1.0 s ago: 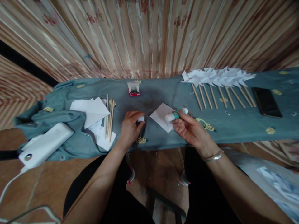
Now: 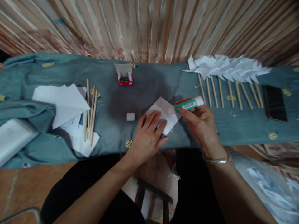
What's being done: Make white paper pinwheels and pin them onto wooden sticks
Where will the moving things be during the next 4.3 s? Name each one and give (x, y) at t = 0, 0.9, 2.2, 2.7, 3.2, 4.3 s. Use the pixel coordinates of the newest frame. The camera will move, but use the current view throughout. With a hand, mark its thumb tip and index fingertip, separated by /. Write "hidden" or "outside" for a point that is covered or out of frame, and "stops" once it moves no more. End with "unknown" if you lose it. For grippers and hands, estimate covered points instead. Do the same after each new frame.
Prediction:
green and white glue stick: (188, 105) hidden (169, 107) (170, 106) (169, 107) (173, 108)

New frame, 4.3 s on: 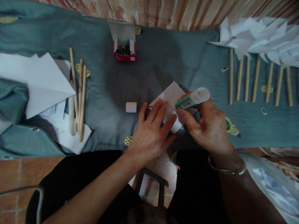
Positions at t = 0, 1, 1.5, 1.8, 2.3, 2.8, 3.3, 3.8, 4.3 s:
green and white glue stick: (191, 100) (211, 95) (223, 93) (223, 92) (198, 102) (180, 109) (177, 111) (138, 98) (134, 98)
white glue stick cap: (131, 107) (131, 107) (131, 107) (134, 108) (148, 113) (151, 113) (154, 115) (121, 107) (118, 106)
left hand: (174, 136)/(176, 117) (174, 136)/(175, 117) (172, 135)/(174, 114) (138, 117)/(143, 99) (148, 118)/(150, 108) (156, 122)/(154, 108) (156, 123)/(157, 110) (136, 115)/(135, 103) (169, 131)/(175, 124)

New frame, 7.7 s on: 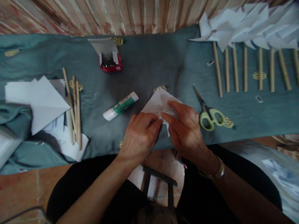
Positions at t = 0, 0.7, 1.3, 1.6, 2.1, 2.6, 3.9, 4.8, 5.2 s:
white paper square for a pinwheel: (161, 109) (160, 115) (160, 117) (160, 116) (161, 118) (161, 117) (160, 117) (160, 116) (165, 117)
left hand: (161, 125)/(163, 123) (147, 122)/(154, 119) (161, 137)/(164, 133) (160, 137)/(161, 134) (161, 140)/(162, 137) (160, 140)/(165, 134) (160, 137)/(165, 133) (160, 138)/(163, 133) (156, 134)/(159, 129)
right hand: (172, 124)/(161, 117) (185, 123)/(175, 118) (183, 131)/(171, 125) (183, 130)/(171, 127) (170, 132)/(168, 131) (169, 128)/(167, 128) (172, 129)/(161, 125) (172, 130)/(162, 121) (185, 123)/(174, 108)

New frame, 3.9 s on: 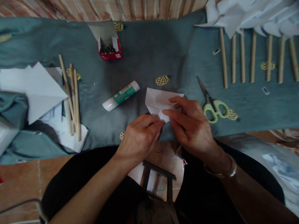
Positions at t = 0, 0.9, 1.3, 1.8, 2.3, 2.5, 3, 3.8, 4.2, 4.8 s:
white paper square for a pinwheel: (162, 107) (162, 105) (167, 107) (166, 115) (165, 114) (165, 113) stops
left hand: (162, 128)/(166, 124) (162, 128)/(164, 124) (158, 124)/(160, 120) (151, 118)/(160, 116) (166, 134)/(168, 129) (164, 133)/(166, 130) (164, 133)/(164, 131) (163, 135)/(168, 130) stops
right hand: (174, 119)/(162, 115) (174, 120)/(164, 111) (188, 113)/(177, 97) (194, 126)/(181, 122) (189, 130)/(175, 123) (186, 131)/(174, 124) (176, 127)/(170, 123) (171, 124)/(170, 125) (170, 123)/(169, 124) (171, 122)/(170, 122)

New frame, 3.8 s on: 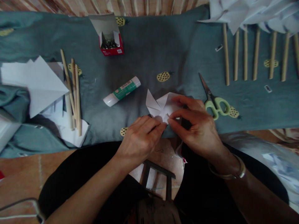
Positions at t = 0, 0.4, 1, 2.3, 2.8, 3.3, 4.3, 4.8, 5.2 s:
white paper square for a pinwheel: (163, 109) (163, 109) (164, 109) (163, 107) (163, 106) (167, 109) (168, 111) (169, 112) (170, 114)
left hand: (163, 131)/(168, 126) (163, 130)/(168, 125) (163, 129)/(168, 124) (164, 129)/(165, 126) (165, 128)/(162, 128) (164, 127)/(164, 125) (153, 116)/(159, 112) (165, 127)/(168, 121) (167, 132)/(169, 128)
right hand: (171, 120)/(170, 121) (170, 119)/(170, 120) (171, 118)/(170, 119) (166, 125)/(159, 116) (165, 123)/(159, 117) (182, 120)/(171, 111) (192, 116)/(186, 113) (193, 121)/(185, 119) (192, 127)/(184, 124)

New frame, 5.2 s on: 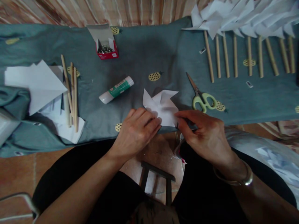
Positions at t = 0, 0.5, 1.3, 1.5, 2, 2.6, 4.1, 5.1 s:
left hand: (159, 126)/(160, 122) (158, 125)/(159, 124) (158, 127)/(159, 126) (158, 129)/(158, 127) (160, 131)/(165, 126) (160, 129)/(163, 126) (159, 127)/(164, 123) (158, 126)/(163, 123)
right hand: (181, 120)/(174, 117) (186, 119)/(176, 116) (178, 124)/(172, 120) (174, 125)/(171, 124) (169, 117)/(166, 118) (169, 120)/(164, 117) (165, 119)/(163, 119) (167, 121)/(163, 116)

